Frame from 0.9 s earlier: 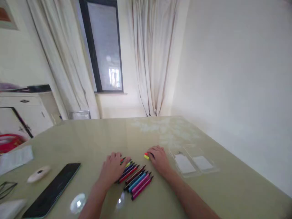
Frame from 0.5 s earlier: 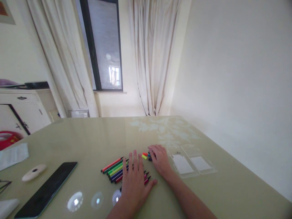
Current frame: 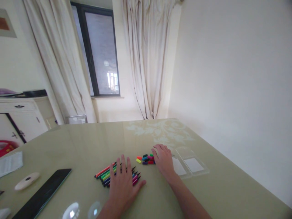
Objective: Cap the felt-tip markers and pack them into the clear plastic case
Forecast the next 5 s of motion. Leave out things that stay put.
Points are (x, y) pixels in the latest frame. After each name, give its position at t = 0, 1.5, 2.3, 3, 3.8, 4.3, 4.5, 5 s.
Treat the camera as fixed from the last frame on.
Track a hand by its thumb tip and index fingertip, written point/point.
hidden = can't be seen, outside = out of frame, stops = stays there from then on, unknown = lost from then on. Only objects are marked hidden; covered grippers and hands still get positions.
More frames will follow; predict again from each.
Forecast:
clear plastic case: (187, 163) (187, 163) (187, 163) (185, 164) (161, 182) (157, 185) (159, 184) (159, 183)
dark magenta marker: (136, 181) hidden (125, 169) (124, 168) (127, 166) stops
pink marker: (135, 178) hidden (125, 166) (125, 165) hidden hidden hidden hidden
bunch of colored markers: (118, 174) hidden (117, 161) (115, 160) (113, 158) stops
right hand: (154, 148)/(153, 148) (138, 159)/(137, 152) (154, 145)/(153, 143) (176, 154)/(175, 154) (159, 164)/(157, 161) (154, 164)/(153, 163) (157, 164)/(155, 163) (150, 151)/(149, 153)

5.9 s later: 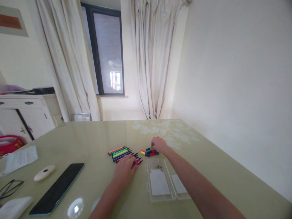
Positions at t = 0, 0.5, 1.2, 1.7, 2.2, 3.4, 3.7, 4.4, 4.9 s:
dark magenta marker: (137, 163) (137, 163) (138, 164) (138, 164) (138, 164) (147, 162) (149, 161) (158, 168) (155, 164)
dark magenta marker cap: hidden hidden hidden (157, 151) (158, 148) (154, 159) (156, 157) (159, 154) (157, 153)
left hand: (135, 164)/(135, 165) (135, 162)/(136, 165) (136, 163)/(136, 165) (136, 165)/(136, 165) (136, 165)/(136, 166) (147, 162)/(147, 164) (148, 163)/(151, 162) (151, 175)/(152, 175) (156, 170)/(155, 168)
right hand: (153, 148)/(152, 147) (153, 148)/(152, 147) (154, 146)/(153, 146) (159, 149)/(156, 149) (161, 151)/(158, 151) (154, 160)/(151, 159) (155, 158)/(153, 158) (160, 152)/(155, 150) (157, 152)/(155, 152)

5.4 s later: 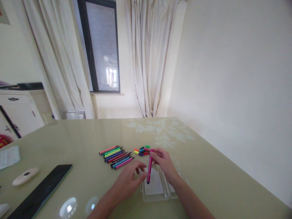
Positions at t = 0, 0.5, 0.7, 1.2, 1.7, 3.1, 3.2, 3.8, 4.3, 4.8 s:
dark magenta marker: (150, 169) (153, 171) (149, 176) (148, 178) (147, 177) (148, 180) stops
pink marker: (124, 163) (124, 163) (124, 163) (124, 163) (124, 163) (129, 161) (129, 160) (133, 164) (128, 166) (128, 166)
dark magenta marker cap: (151, 154) (152, 156) (148, 158) (147, 161) (146, 162) (147, 165) stops
left hand: (147, 175)/(147, 169) (148, 202)/(148, 170) (149, 200)/(148, 168) (149, 200)/(149, 173) (149, 192)/(149, 177) (137, 167)/(138, 168) (129, 161)/(130, 163) (129, 164)/(129, 167) (110, 154)/(111, 154) (112, 155)/(114, 156)
right hand: (150, 152)/(149, 152) (150, 154)/(150, 154) (146, 158)/(147, 157) (146, 163)/(145, 161) (148, 162)/(146, 160) (151, 150)/(149, 151) (149, 150)/(147, 152) (150, 152)/(148, 152) (149, 148)/(148, 150) (147, 148)/(147, 149)

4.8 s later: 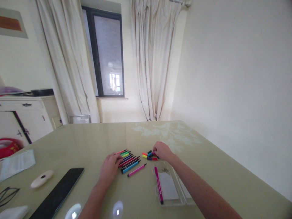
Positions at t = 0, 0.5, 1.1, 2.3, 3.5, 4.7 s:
pink marker: (137, 170) (137, 170) (141, 167) (152, 164) (160, 180) (160, 185)
pink marker cap: hidden (155, 150) (155, 159) (158, 161) (157, 162) (157, 168)
left hand: (121, 158)/(122, 160) (111, 155)/(115, 153) (141, 165)/(140, 167) (152, 166)/(152, 169) (163, 200)/(160, 173) (165, 215)/(161, 175)
right hand: (155, 153)/(154, 153) (157, 151)/(156, 151) (156, 158)/(155, 158) (155, 162)/(154, 162) (155, 163)/(155, 164) (155, 164)/(155, 165)

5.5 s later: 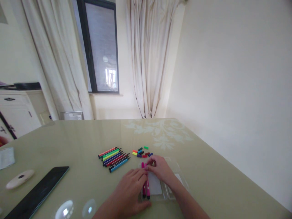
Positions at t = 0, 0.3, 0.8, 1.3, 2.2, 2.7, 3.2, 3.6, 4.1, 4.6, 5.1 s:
orange marker: (108, 151) (108, 151) (108, 151) (108, 151) (108, 151) (111, 150) (111, 151) (111, 149) (137, 157) (140, 158) (151, 166)
orange marker cap: (135, 151) (135, 151) (135, 151) (135, 151) (135, 151) (135, 151) (135, 151) (140, 150) (150, 153) (148, 156) (154, 154)
left hand: (150, 209)/(151, 182) (151, 196)/(151, 182) (151, 209)/(150, 182) (146, 184)/(146, 180) (114, 158)/(117, 161) (109, 154)/(112, 152) (107, 154)/(109, 152) (109, 151)/(112, 150) (131, 157)/(134, 156) (134, 160)/(135, 158) (150, 183)/(150, 171)
right hand: (147, 167)/(147, 167) (147, 166)/(143, 164) (147, 166)/(141, 165) (140, 149)/(138, 151) (143, 154)/(141, 154) (138, 149)/(137, 151) (138, 151)/(137, 152) (140, 152)/(141, 151) (150, 153)/(150, 152) (148, 158)/(147, 157) (153, 149)/(153, 155)

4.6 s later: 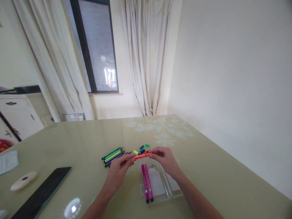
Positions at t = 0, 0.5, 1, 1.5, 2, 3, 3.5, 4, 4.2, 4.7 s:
orange marker: (141, 156) (152, 164) (151, 177) stops
orange marker cap: (149, 154) (155, 152) (149, 164) stops
left hand: (134, 158)/(136, 156) (151, 180)/(151, 169) (155, 194)/(148, 162) (155, 194)/(154, 173) (154, 193)/(152, 173) (155, 189)/(153, 172) (156, 194)/(153, 173) (159, 207)/(154, 173) (157, 204)/(154, 175) (144, 168)/(144, 164)
right hand: (149, 155)/(148, 154) (154, 147)/(154, 153) (146, 159)/(147, 160) (148, 164)/(147, 168) (148, 151)/(147, 153) (145, 151)/(145, 151) (144, 152)/(143, 147) (145, 151)/(144, 148) (145, 152)/(144, 148) (146, 150)/(146, 151)

